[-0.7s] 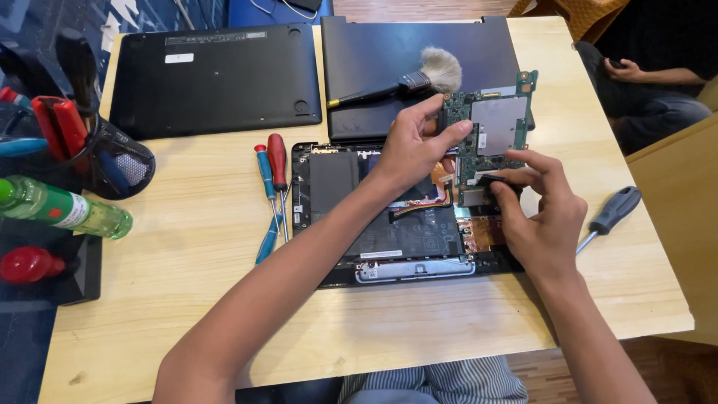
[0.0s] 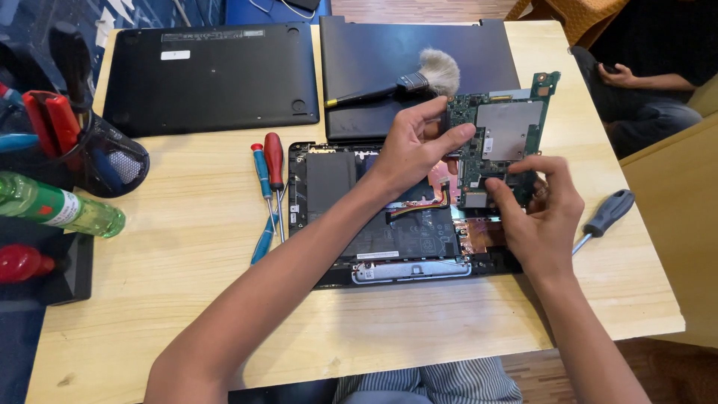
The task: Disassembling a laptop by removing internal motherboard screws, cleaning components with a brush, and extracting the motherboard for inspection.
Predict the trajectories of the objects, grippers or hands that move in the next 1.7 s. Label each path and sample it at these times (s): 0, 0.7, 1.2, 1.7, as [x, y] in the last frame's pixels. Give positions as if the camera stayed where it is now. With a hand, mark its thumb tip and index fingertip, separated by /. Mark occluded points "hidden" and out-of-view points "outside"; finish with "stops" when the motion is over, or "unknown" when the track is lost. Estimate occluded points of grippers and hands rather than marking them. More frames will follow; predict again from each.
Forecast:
left hand: [473, 127]/[468, 105] [475, 133]/[469, 131] [474, 133]/[455, 96] [475, 133]/[451, 95]
right hand: [493, 178]/[515, 167] [488, 179]/[546, 158] stops

